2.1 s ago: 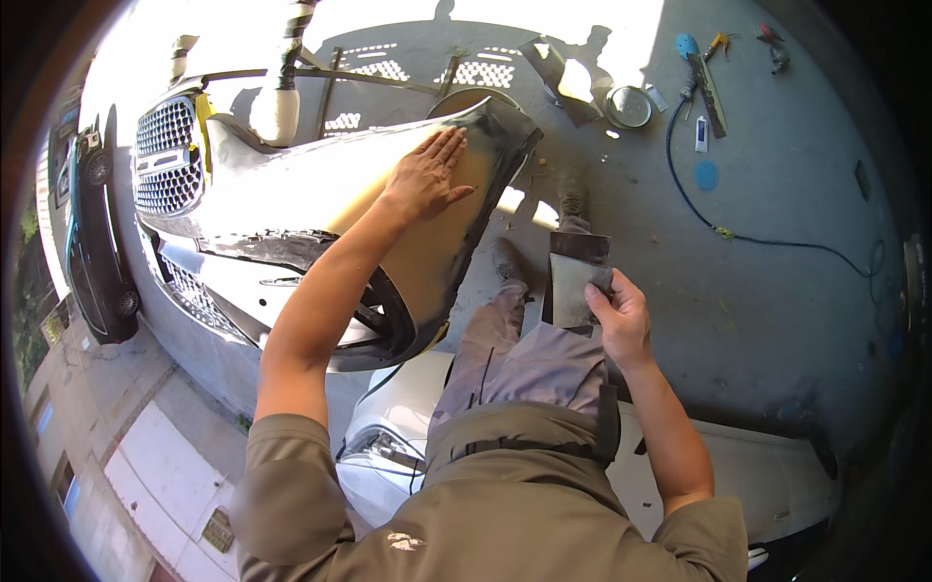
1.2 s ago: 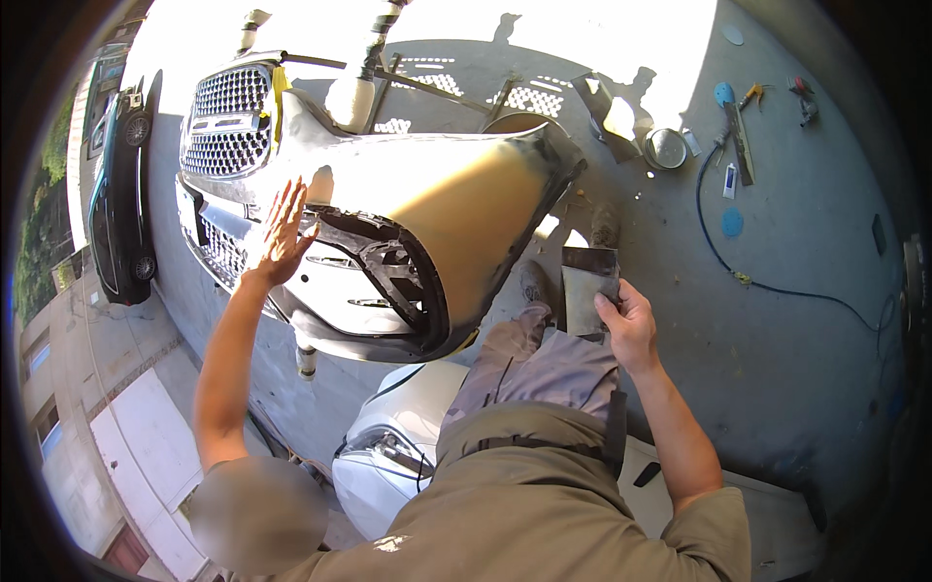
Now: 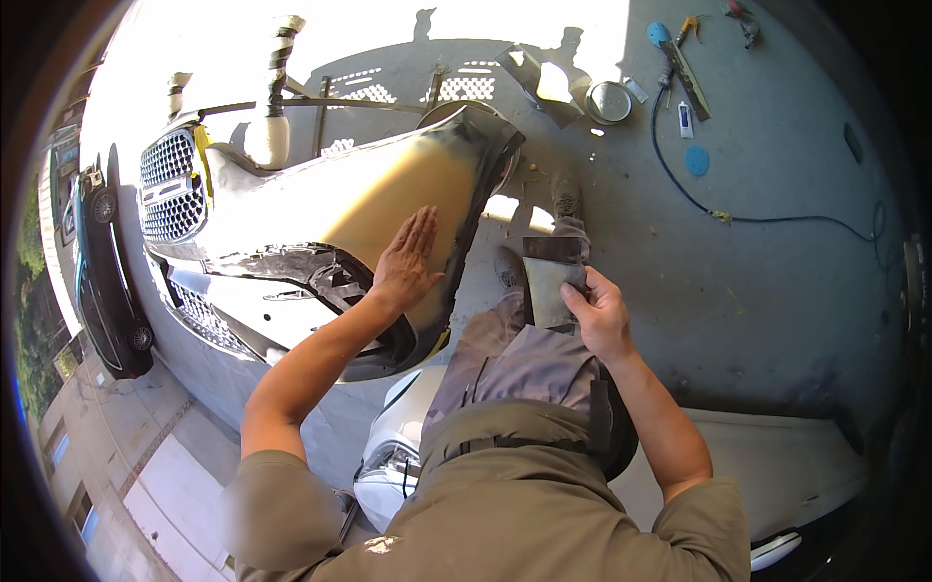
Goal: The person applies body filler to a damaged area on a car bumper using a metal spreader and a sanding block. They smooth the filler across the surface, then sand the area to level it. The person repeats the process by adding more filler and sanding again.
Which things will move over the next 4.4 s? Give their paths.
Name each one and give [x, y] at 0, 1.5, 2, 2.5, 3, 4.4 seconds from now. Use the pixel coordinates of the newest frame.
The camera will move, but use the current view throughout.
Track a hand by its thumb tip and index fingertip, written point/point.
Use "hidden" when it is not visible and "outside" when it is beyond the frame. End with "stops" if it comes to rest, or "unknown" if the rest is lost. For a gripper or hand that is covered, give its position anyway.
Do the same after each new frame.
small metal spreader: [552, 292] [520, 351] [522, 346] [537, 311] [574, 213] [316, 234]
large rectangular metal mixing blade: [552, 252] [524, 316] [528, 310] [534, 272] [551, 173] [428, 325]
left hand: [443, 265]/[431, 212] [448, 270]/[445, 218] [428, 370]/[440, 334] [373, 245]/[352, 200] [323, 249]/[306, 258] [417, 326]/[427, 329]
right hand: [560, 286]/[556, 285] [531, 350]/[528, 343] [535, 344]/[533, 339] [548, 305]/[543, 301] [580, 202]/[570, 198] [315, 235]/[310, 228]

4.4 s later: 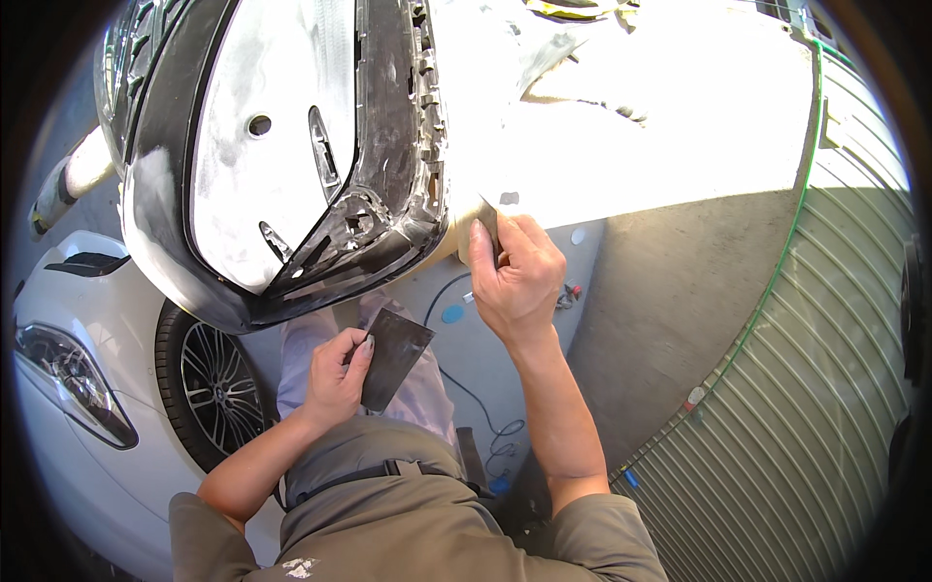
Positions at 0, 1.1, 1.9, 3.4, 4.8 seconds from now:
small metal spreader: [482, 230] [504, 201] [502, 201] [525, 224] [514, 84]
left hand: [370, 343]/[371, 350] [386, 339]/[385, 347] [384, 337]/[384, 343] [359, 329]/[375, 310] [387, 345]/[397, 326]
right hand: [479, 228]/[482, 213] [500, 191]/[520, 214] [505, 198]/[527, 220] [534, 226]/[533, 220] [474, 93]/[483, 29]

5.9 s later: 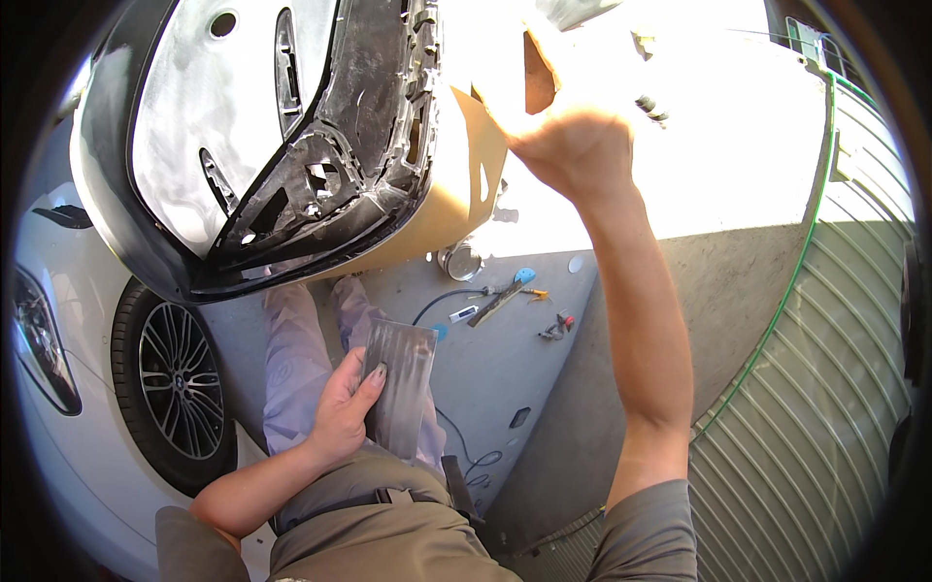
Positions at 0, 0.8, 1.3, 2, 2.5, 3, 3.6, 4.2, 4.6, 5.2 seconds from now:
small metal spreader: [533, 76] [476, 182] [471, 255] [506, 398] [458, 431] [422, 440] [488, 423] [477, 372] [456, 347] [444, 340]
large rectangular metal mixing blade: [398, 386] [408, 394] [400, 386] [486, 389] [442, 421] [409, 425] [482, 426] [475, 323] [470, 256] [479, 253]
left hand: [380, 374]/[393, 358] [391, 380]/[403, 364] [382, 368]/[395, 357] [456, 372]/[456, 339] [400, 304]/[420, 245] [380, 74]/[396, 4] [496, 410]/[496, 400] [478, 318]/[491, 297] [451, 276]/[464, 262] [444, 273]/[476, 258]
right hand: [476, 107]/[534, 113] [458, 193]/[495, 150] [471, 265]/[499, 205] [522, 389]/[516, 378] [473, 425]/[469, 417] [442, 433]/[434, 424] [508, 419]/[490, 413] [490, 362]/[482, 370] [466, 350]/[461, 346] [458, 347]/[457, 340]

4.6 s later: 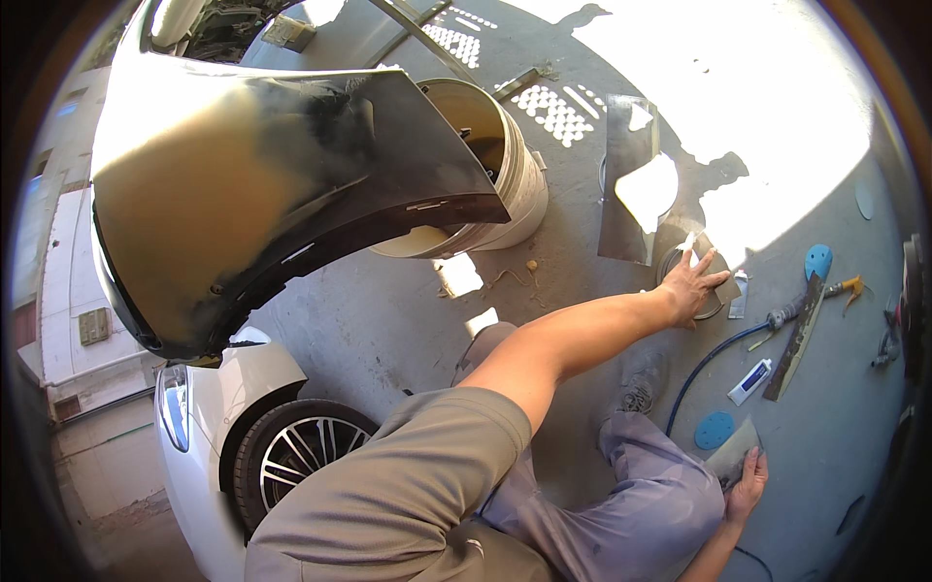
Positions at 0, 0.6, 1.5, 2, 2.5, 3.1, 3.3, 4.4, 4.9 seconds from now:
small metal spreader: [732, 453] [709, 444] [682, 312] [661, 297] [689, 311] [705, 330] [738, 363] [727, 389] [685, 397]
large rectangular metal mixing blade: [712, 269] [726, 259] [613, 293] [625, 298] [622, 299] [637, 307] [690, 293] [700, 314] [666, 372]
round metal can lid: [693, 284] [700, 283] [615, 342] [625, 338] [624, 340] [626, 347] [672, 327] [680, 306] [680, 306]
left hand: [697, 321]/[710, 286] [688, 320]/[728, 271] [617, 378]/[617, 301] [619, 372]/[630, 301] [615, 372]/[631, 303] [611, 375]/[639, 312] [647, 350]/[684, 304] [691, 323]/[712, 297] [672, 353]/[688, 334]
right hand: [750, 453]/[741, 448] [735, 452]/[732, 438] [690, 325]/[691, 320] [663, 309]/[668, 304] [688, 308]/[695, 303] [711, 327]/[714, 324] [742, 367]/[748, 360] [719, 403]/[723, 397] [668, 415]/[672, 404]

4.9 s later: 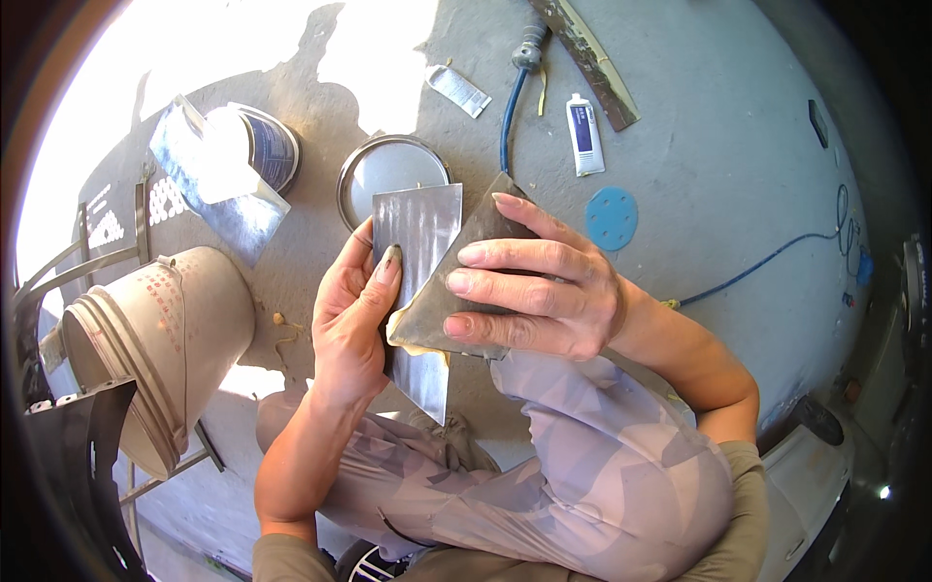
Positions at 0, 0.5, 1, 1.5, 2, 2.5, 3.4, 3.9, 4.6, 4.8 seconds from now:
small metal spreader: [466, 284] [461, 266] [434, 237] [377, 179] [342, 177] [367, 168] [356, 173] [336, 173] [306, 150] [404, 112]
large rectangular metal mixing blade: [417, 284] [387, 288] [306, 216] [388, 301] [374, 299] [401, 278] [404, 286] [395, 282] [343, 338] [280, 428]
silver hardener tube with red tip: [459, 90] [459, 90] [459, 90] [459, 90] [487, 105] [494, 218] [490, 280] [481, 301] [410, 208] [396, 189]
left hand: [383, 263]/[392, 209] [326, 248]/[334, 200] [266, 232]/[240, 188] [365, 284]/[368, 235] [339, 280]/[345, 232] [365, 257]/[371, 216] [363, 264]/[375, 217] [350, 262]/[358, 215] [282, 310]/[298, 241] [214, 391]/[225, 300]
right hand: [483, 326]/[448, 325] [510, 277]/[470, 271] [452, 297]/[402, 256] [434, 109]/[424, 95] [471, 96]/[461, 98] [480, 215]/[508, 231] [448, 286]/[489, 281] [446, 312]/[487, 303] [330, 104]/[309, 125] [348, 46]/[326, 36]

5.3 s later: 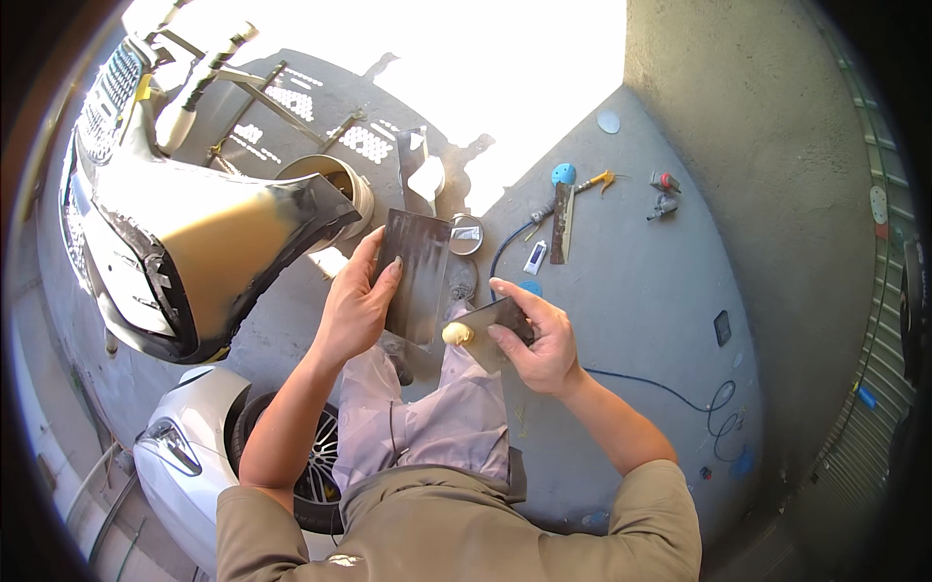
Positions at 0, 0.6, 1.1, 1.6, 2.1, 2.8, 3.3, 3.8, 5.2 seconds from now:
small metal spreader: [488, 332] [266, 467] [174, 484] [128, 438] [99, 400] [103, 417] [93, 413] [89, 392] [122, 429]
large rectangular metal mixing blade: [415, 275] [203, 445] [154, 434] [107, 382] [88, 370] [87, 389] [90, 384] [93, 387] [112, 411]
left hand: [402, 267]/[405, 235] [181, 440]/[188, 416] [148, 440]/[140, 411] [98, 383]/[93, 351] [77, 367]/[73, 334] [74, 381]/[71, 349] [74, 375]/[72, 341] [75, 382]/[75, 344] [93, 415]/[98, 370]
right hand: [489, 331]/[493, 282] [287, 478]/[253, 463] [193, 495]/[172, 482] [141, 437]/[120, 423] [128, 431]/[104, 417] [127, 441]/[103, 424] [119, 436]/[89, 417] [125, 434]/[98, 417] [133, 440]/[106, 408]

